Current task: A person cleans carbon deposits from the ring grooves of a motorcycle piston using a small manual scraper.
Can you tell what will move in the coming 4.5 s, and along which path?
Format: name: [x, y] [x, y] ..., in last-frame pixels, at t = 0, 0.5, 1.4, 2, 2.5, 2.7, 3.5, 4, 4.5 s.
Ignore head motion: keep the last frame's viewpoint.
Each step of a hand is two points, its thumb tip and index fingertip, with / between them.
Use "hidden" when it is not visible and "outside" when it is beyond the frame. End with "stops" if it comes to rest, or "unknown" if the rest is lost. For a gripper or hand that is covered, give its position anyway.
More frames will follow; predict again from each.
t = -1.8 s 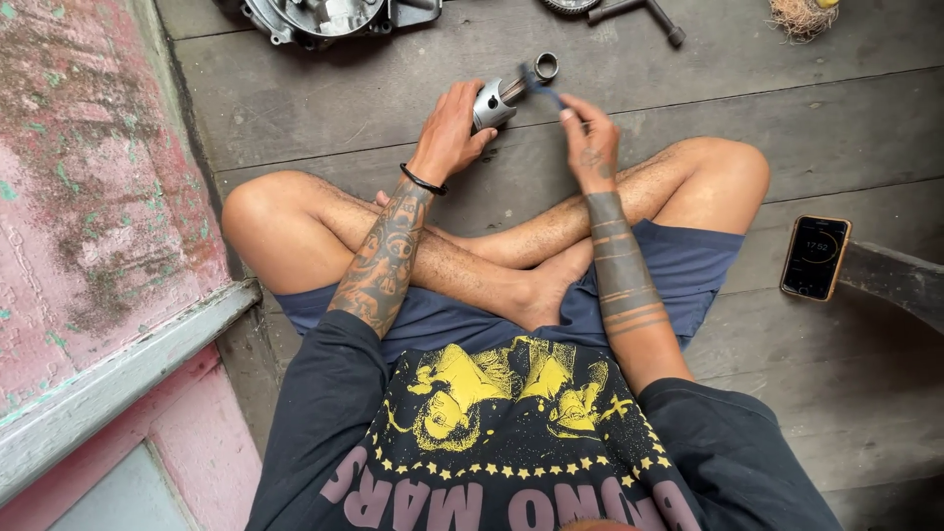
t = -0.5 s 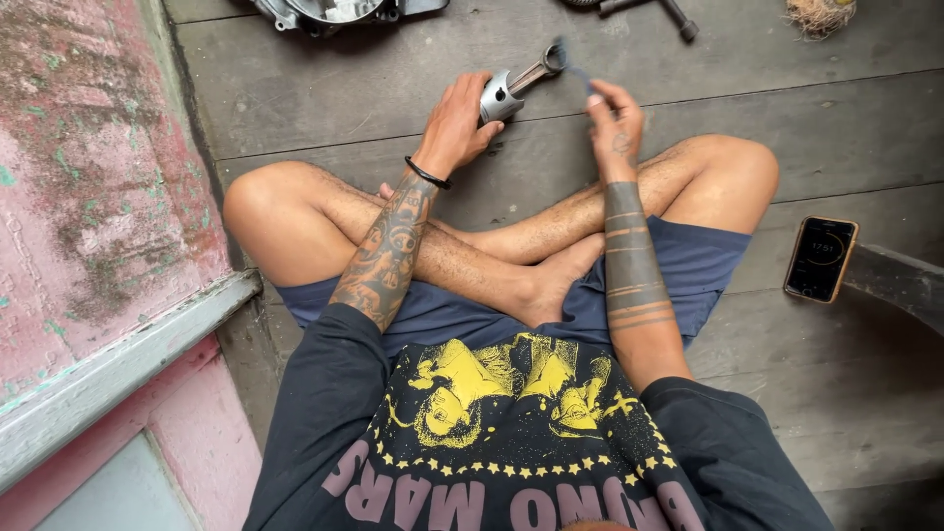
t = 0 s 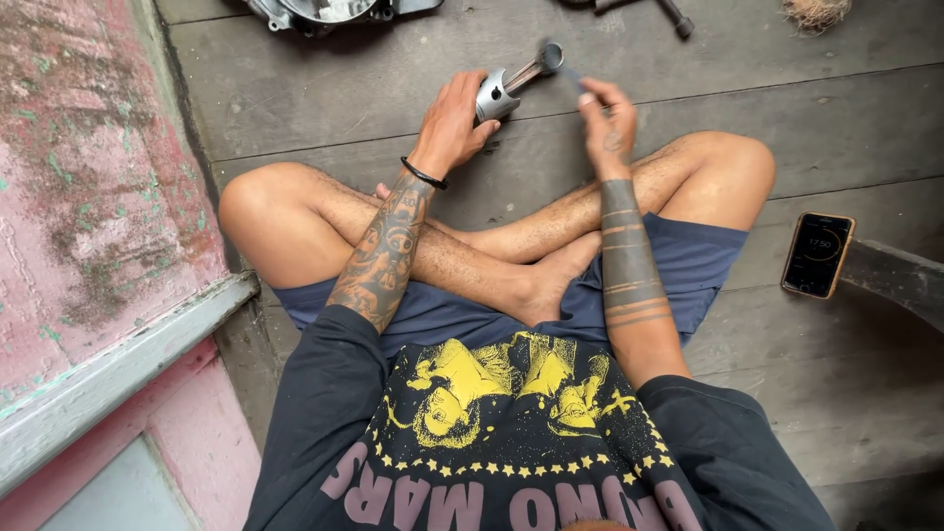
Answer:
small blue wire brush: [571, 77] [576, 69] [572, 78] [597, 71] [573, 76] [559, 86] [545, 95] stops
right hand: [586, 101]/[584, 79] [590, 96]/[588, 76] [586, 100]/[584, 93] [610, 98]/[610, 91] [592, 101]/[590, 93] [578, 105]/[577, 98] [565, 112]/[564, 105] [555, 116]/[551, 109] [560, 112]/[558, 105]

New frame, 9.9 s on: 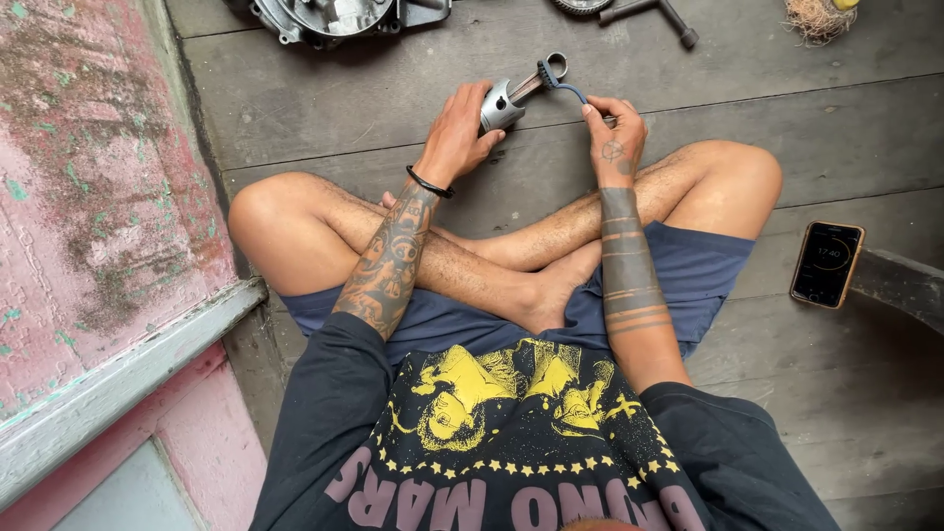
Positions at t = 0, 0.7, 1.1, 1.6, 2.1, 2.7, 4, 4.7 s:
small blue wire brush: [569, 89] [546, 104] [545, 102] [556, 93] [560, 89] [548, 101] [560, 90] [561, 97]
right hand: [586, 110]/[587, 100] [565, 116]/[567, 107] [565, 118]/[566, 107] [572, 112]/[574, 102] [578, 111]/[579, 101] [563, 116]/[565, 108] [579, 109]/[580, 101] [576, 115]/[580, 107]

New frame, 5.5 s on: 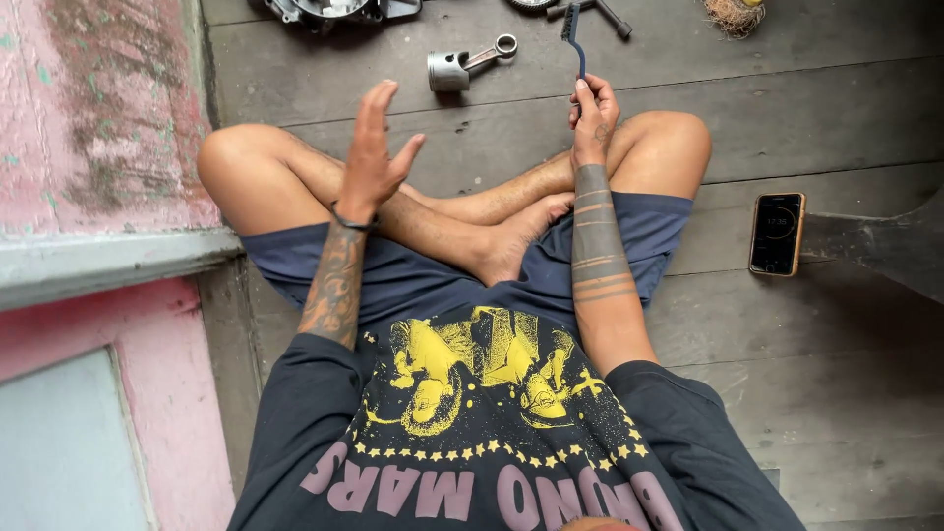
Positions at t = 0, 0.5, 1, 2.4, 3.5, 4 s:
silver piston with connecting rod: [465, 65] [465, 65] [465, 65] [459, 51] [456, 39] [458, 49]
small blue wire brush: [575, 44] [591, 77] [595, 84] [481, 14] [511, 15] [498, 31]
left hand: [419, 137]/[393, 83] [60, 120]/[21, 112] [328, 90]/[345, 58] [434, 73]/[444, 24] [435, 64]/[434, 15] [435, 72]/[432, 26]
right hand: [582, 84]/[579, 77] [590, 115]/[590, 104] [597, 110]/[596, 95] [497, 22]/[494, 0] [520, 13]/[540, 30] [506, 22]/[526, 34]

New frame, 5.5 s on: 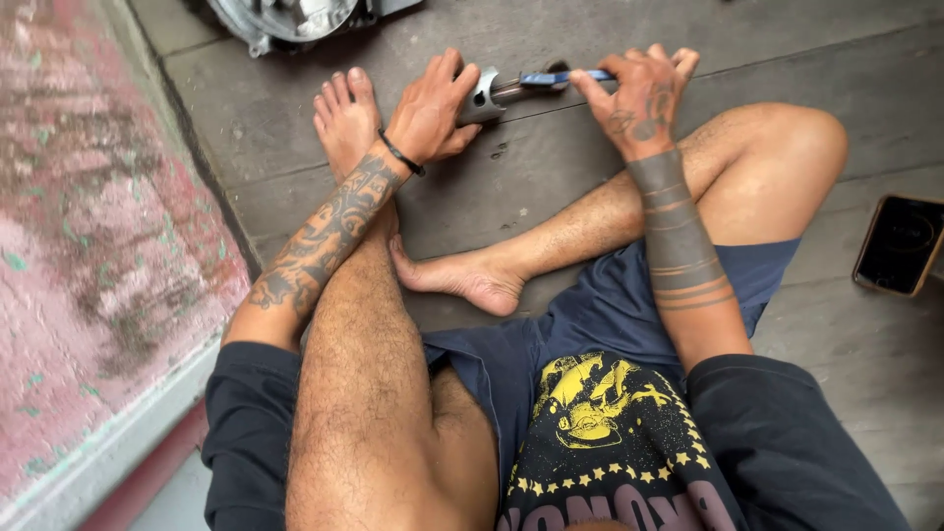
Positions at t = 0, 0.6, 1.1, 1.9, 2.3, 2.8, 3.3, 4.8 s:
small blue wire brush: [563, 77] [577, 81] [528, 96] [526, 92] [533, 92] [588, 71] [552, 99] [518, 75]
right hand: [564, 71]/[594, 73] [575, 72]/[607, 71] [536, 89]/[566, 85] [537, 85]/[565, 85] [542, 85]/[572, 85] [598, 69]/[612, 81] [573, 126]/[572, 146] [546, 104]/[533, 71]

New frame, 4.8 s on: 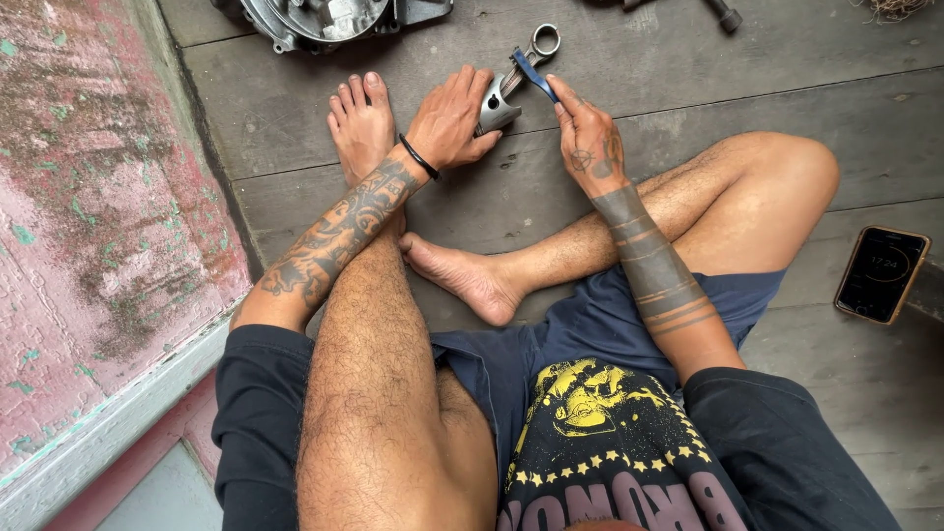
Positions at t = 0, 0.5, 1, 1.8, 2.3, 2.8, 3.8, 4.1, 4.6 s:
small blue wire brush: [537, 78] [544, 75] [540, 80] [544, 82] [526, 99] [528, 92] [547, 71] [548, 58] [546, 55]
right hand: [563, 108]/[552, 75] [571, 102]/[557, 73] [570, 105]/[554, 78] [571, 104]/[557, 82] [561, 109]/[546, 92] [564, 111]/[548, 90] [576, 91]/[565, 69] [575, 81]/[567, 59] [572, 79]/[567, 52]

